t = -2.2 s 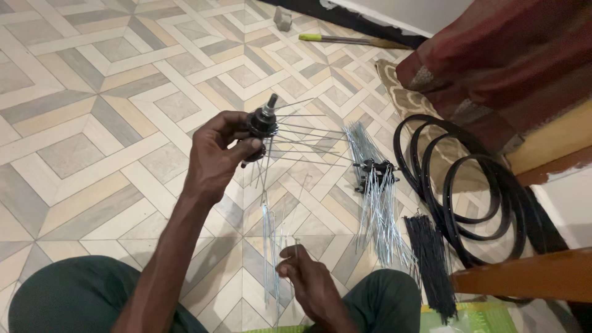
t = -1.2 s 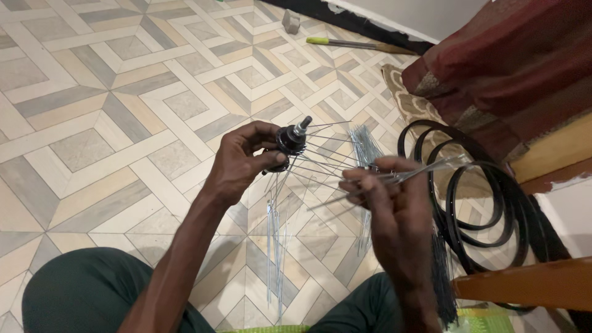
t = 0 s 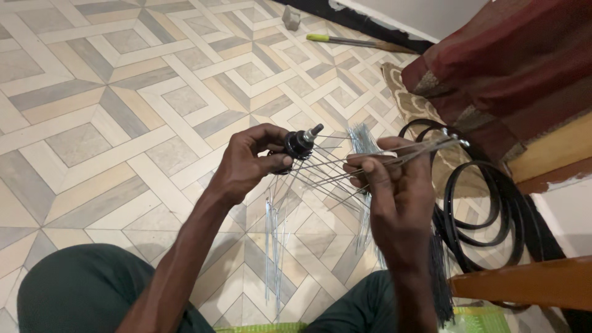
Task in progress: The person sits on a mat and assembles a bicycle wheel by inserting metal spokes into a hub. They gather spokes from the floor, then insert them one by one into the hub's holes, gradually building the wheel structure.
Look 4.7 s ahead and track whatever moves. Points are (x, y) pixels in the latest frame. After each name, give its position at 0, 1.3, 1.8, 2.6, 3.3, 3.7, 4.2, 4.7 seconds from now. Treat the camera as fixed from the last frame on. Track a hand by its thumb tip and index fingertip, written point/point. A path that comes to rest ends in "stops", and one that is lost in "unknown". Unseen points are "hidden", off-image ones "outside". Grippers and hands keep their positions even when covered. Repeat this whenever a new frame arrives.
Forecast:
black bicycle hub with spokes: (293, 148) (298, 155) (296, 150) (301, 154) stops
small bunch of silver spokes: (384, 164) (383, 162) (435, 169) (389, 174) (379, 156) (440, 172) (430, 177) (366, 178)
left hand: (290, 162)/(292, 140) (294, 168)/(299, 148) (293, 161)/(300, 143) (295, 159)/(307, 148) stops
right hand: (374, 160)/(383, 142) (366, 160)/(372, 151) (422, 161)/(417, 153) (374, 164)/(378, 156) (371, 155)/(371, 153) (426, 146)/(437, 142) (416, 155)/(435, 153) (369, 162)/(386, 153)

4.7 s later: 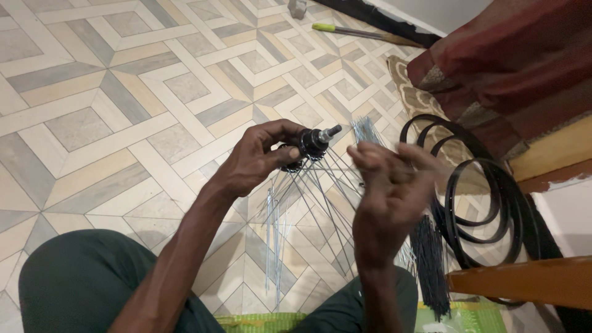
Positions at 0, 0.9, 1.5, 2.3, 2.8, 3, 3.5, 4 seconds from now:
black bicycle hub with spokes: (306, 147) (259, 105) (260, 110) (282, 132) (295, 147) (297, 150) (301, 156) (313, 183)
a few silver spokes: hidden hidden (343, 248) (334, 229) (427, 170) (424, 170) (414, 161) hidden
left hand: (303, 154)/(310, 138) (258, 117)/(259, 97) (259, 122)/(260, 104) (275, 144)/(283, 125) (290, 157)/(298, 143) (291, 160)/(299, 143) (295, 166)/(304, 149) (303, 189)/(319, 174)
right hand: (378, 154)/(396, 145) (287, 221)/(298, 212) (344, 250)/(351, 235) (316, 238)/(319, 228) (407, 164)/(433, 155) (405, 167)/(429, 157) (391, 157)/(409, 149) (392, 160)/(336, 147)

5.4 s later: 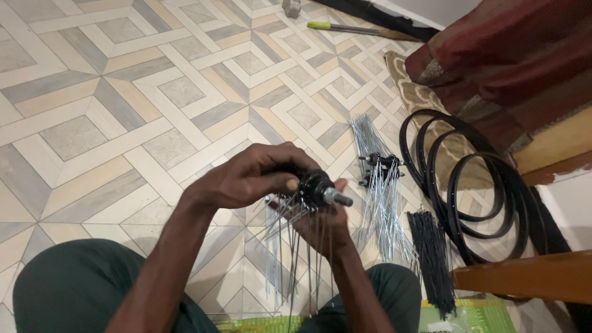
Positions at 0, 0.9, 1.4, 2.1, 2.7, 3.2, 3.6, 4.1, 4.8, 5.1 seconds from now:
black bicycle hub with spokes: (309, 186) (345, 213) (293, 196) (247, 167) (244, 164) (243, 166) (244, 170) (245, 170) (251, 171) (255, 172)
bunch of silver spokes: (273, 248) (273, 248) (273, 248) (273, 248) (273, 248) (273, 248) (275, 241) (288, 235) (319, 229) (311, 231)
left hand: (297, 184)/(316, 174) (334, 149)/(332, 147) (305, 150)/(306, 155) (240, 118)/(242, 124) (238, 119)/(239, 124) (239, 119)/(242, 126) (240, 123)/(241, 129) (239, 125)/(240, 131) (239, 118)/(241, 124) (230, 108)/(238, 117)
right hand: (343, 185)/(296, 173) (388, 164)/(380, 171) (298, 212)/(310, 184) (259, 251)/(266, 254) (263, 255)/(265, 243) (279, 256)/(275, 239) (274, 227)/(299, 214) (285, 237)/(294, 222) (319, 221)/(324, 209) (303, 225)/(300, 218)

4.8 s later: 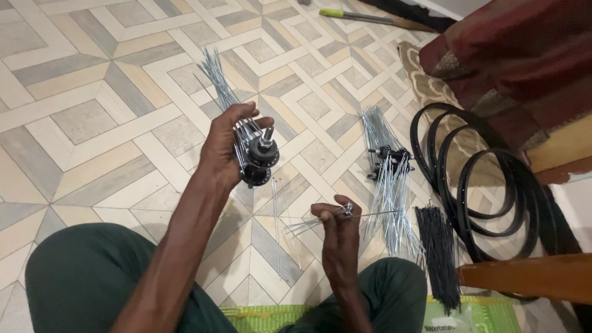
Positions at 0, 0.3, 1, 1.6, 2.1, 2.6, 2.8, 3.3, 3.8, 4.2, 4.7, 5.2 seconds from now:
black bicycle hub with spokes: (261, 159) (264, 160) (270, 155) (267, 165) (274, 163) (277, 165) (280, 161) (279, 163) (281, 163) (285, 160) (285, 163) (288, 164)
bunch of silver spokes: (331, 216) (322, 218) (318, 226) (320, 211) (386, 167) (368, 164) (336, 172) (372, 165) (343, 168) (375, 167) (366, 174) (347, 174)
left hand: (249, 105)/(252, 111) (241, 95)/(249, 104) (238, 93)/(247, 102) (243, 92)/(252, 104) (250, 95)/(258, 109) (255, 97)/(261, 111) (252, 96)/(257, 108) (251, 97)/(257, 108) (251, 97)/(254, 108) (251, 96)/(254, 105) (253, 98)/(258, 106) (257, 101)/(263, 109)
right hand: (328, 211)/(332, 199) (311, 214)/(308, 207) (308, 221)/(306, 217) (306, 212)/(303, 206) (344, 169)/(353, 153) (335, 165)/(339, 155) (328, 184)/(325, 182) (341, 170)/(346, 161) (322, 190)/(328, 185) (342, 170)/(348, 162) (336, 172)/(342, 166) (323, 176)/(328, 170)

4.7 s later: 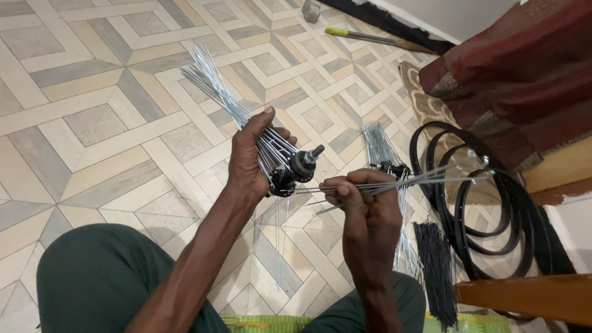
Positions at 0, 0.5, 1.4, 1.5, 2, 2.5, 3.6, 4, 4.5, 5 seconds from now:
black bicycle hub with spokes: (295, 172) (297, 173) (297, 172) (296, 173) (299, 174) (302, 178) (300, 183) stops
bunch of silver spokes: (393, 184) (379, 183) (432, 186) (452, 181) (433, 175) (389, 163) (358, 158) (407, 152) (427, 163) (372, 172)
left hand: (269, 110)/(272, 117) (272, 113)/(276, 120) (270, 112)/(274, 122) (271, 111)/(275, 124) (275, 114)/(279, 125) (281, 117)/(285, 128) (285, 119)/(285, 130) (285, 119)/(286, 131) (290, 120)/(289, 131) (287, 124)/(288, 133)
right hand: (347, 183)/(352, 178) (334, 186)/(338, 181) (388, 189)/(392, 172) (400, 183)/(406, 166) (386, 168)/(396, 158) (347, 174)/(348, 159) (343, 163)/(344, 145) (370, 165)/(374, 160) (391, 159)/(402, 157) (331, 187)/(352, 162)

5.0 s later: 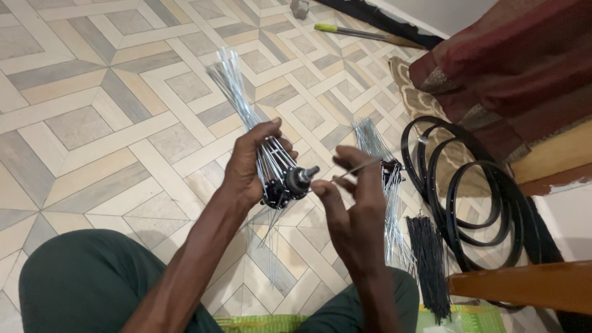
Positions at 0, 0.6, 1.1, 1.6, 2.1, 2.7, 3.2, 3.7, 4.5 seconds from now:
black bicycle hub with spokes: (290, 185) (263, 165) (259, 164) (266, 173) (270, 179) (279, 184) (283, 190) (278, 181) (271, 181)
a few silver spokes: hidden hidden hidden (306, 231) (320, 228) (425, 166) (341, 174) (298, 224) hidden
left hand: (275, 121)/(276, 131) (231, 103)/(235, 114) (232, 107)/(234, 117) (244, 109)/(246, 118) (258, 112)/(259, 123) (271, 118)/(273, 128) (278, 126)/(281, 134) (263, 118)/(266, 121) (264, 117)/(262, 116)
right hand: (320, 185)/(341, 158) (284, 236)/(289, 221) (297, 234)/(302, 227) (301, 234)/(307, 235) (304, 229)/(301, 220) (376, 169)/(380, 155) (324, 186)/(324, 178) (291, 224)/(290, 222) (297, 231)/(251, 251)

